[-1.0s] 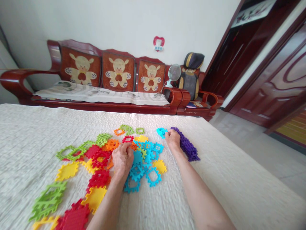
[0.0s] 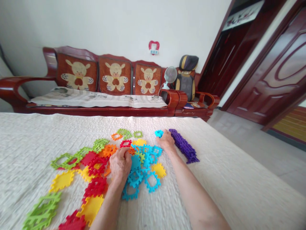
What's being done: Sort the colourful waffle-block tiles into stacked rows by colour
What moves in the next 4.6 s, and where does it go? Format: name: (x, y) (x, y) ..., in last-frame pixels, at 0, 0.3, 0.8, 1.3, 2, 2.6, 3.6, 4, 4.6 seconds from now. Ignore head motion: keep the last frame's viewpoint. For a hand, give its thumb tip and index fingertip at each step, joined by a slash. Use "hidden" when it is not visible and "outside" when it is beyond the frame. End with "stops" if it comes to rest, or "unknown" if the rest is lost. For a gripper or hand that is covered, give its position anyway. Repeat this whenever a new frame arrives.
light blue frame tile: hidden hidden hidden hidden (151, 147) (154, 141) (157, 139) (162, 134) (162, 135)
right hand: (159, 137)/(164, 133) (160, 135)/(164, 133) (159, 137)/(165, 131) (161, 137)/(165, 131) (151, 147)/(149, 148) (159, 141)/(159, 139) (157, 143)/(158, 135) (161, 138)/(164, 130) (161, 138)/(163, 131)

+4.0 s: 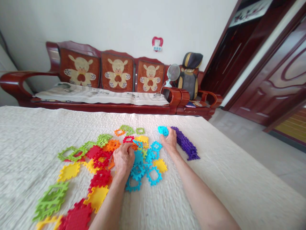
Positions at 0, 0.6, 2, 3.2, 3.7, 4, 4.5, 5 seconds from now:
light blue waffle tile: hidden hidden (140, 142) (155, 140) (155, 141) (157, 139) (165, 132) (164, 132)
right hand: (163, 135)/(166, 128) (163, 135)/(165, 129) (141, 144)/(139, 143) (158, 142)/(157, 141) (152, 142)/(158, 141) (155, 141)/(159, 138) (162, 134)/(167, 130) (162, 134)/(166, 130)

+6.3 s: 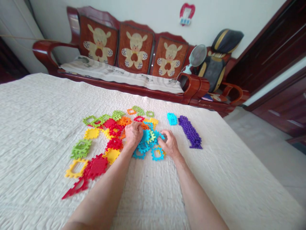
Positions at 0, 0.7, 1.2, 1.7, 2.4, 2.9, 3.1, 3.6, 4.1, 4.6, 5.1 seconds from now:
light blue frame tile: (160, 137) (159, 134) (165, 131) (165, 136) (174, 123) (174, 120) stops
solid light blue tile: hidden hidden (155, 141) (155, 141) (155, 141) (155, 141) (155, 141) (155, 141) (155, 141) (155, 140) (163, 125)
right hand: (160, 138)/(160, 134) (164, 136)/(163, 133) (169, 133)/(165, 130) (165, 140)/(166, 128) (171, 127)/(177, 120) (171, 124)/(176, 119) (171, 124)/(176, 118) (171, 122)/(175, 117) (163, 128)/(162, 127) (160, 138)/(159, 140) (168, 127)/(166, 123)

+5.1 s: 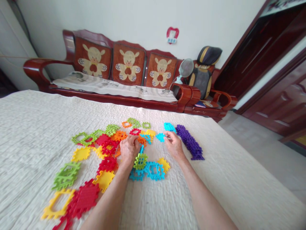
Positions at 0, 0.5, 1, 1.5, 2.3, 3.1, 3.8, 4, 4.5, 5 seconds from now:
solid light blue tile: (161, 137) (161, 144) (171, 133) stops
solid light blue tile: (142, 149) (142, 149) (142, 149) (142, 149) (142, 149) (142, 149) (142, 149) (135, 150) (153, 147) (158, 147)
left hand: (135, 141)/(138, 138) (135, 141)/(138, 138) (135, 141)/(138, 138) (135, 141)/(138, 138) (133, 140)/(137, 136) (131, 140)/(135, 134) (125, 138)/(129, 133) (126, 138)/(130, 133) (128, 138)/(132, 134) (129, 138)/(133, 134)
right hand: (166, 138)/(164, 135) (159, 146)/(160, 138) (169, 137)/(173, 129) (169, 134)/(174, 127) (169, 134)/(170, 128) (146, 147)/(142, 143) (143, 147)/(139, 145) (139, 149)/(137, 146) (157, 144)/(153, 142) (161, 142)/(160, 142)

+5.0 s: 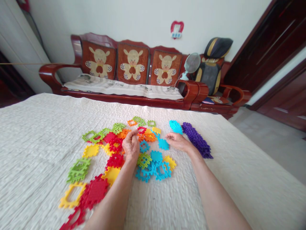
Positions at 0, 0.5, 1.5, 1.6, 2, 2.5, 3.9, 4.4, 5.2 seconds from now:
solid light blue tile: (164, 144) (163, 143) (178, 132) (177, 132) (178, 131) (176, 131) (180, 133) stops
solid light blue tile: (156, 157) (156, 157) (156, 157) (156, 157) (156, 157) (156, 157) (165, 141) (164, 145) (168, 142)
right hand: (167, 140)/(165, 140) (160, 147)/(163, 143) (174, 134)/(181, 129) (174, 135)/(180, 129) (176, 135)/(180, 128) (174, 133)/(177, 127) (167, 141)/(165, 142) (160, 148)/(164, 145) (166, 145)/(168, 140)

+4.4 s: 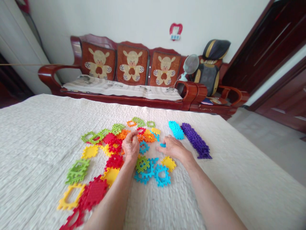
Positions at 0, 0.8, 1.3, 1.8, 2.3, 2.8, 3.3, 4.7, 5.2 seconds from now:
solid light blue tile: (163, 145) (167, 143) (180, 136) stops
light blue frame tile: (143, 148) (143, 148) (143, 148) (143, 148) (143, 148) (143, 148) (143, 148) (149, 146) (164, 145)
right hand: (159, 149)/(163, 146) (166, 145)/(168, 140) (177, 136)/(181, 131) (177, 136)/(182, 132) (176, 137)/(180, 131) (178, 138)/(181, 131) (160, 145)/(157, 140) (154, 149)/(150, 141) (169, 143)/(165, 140)

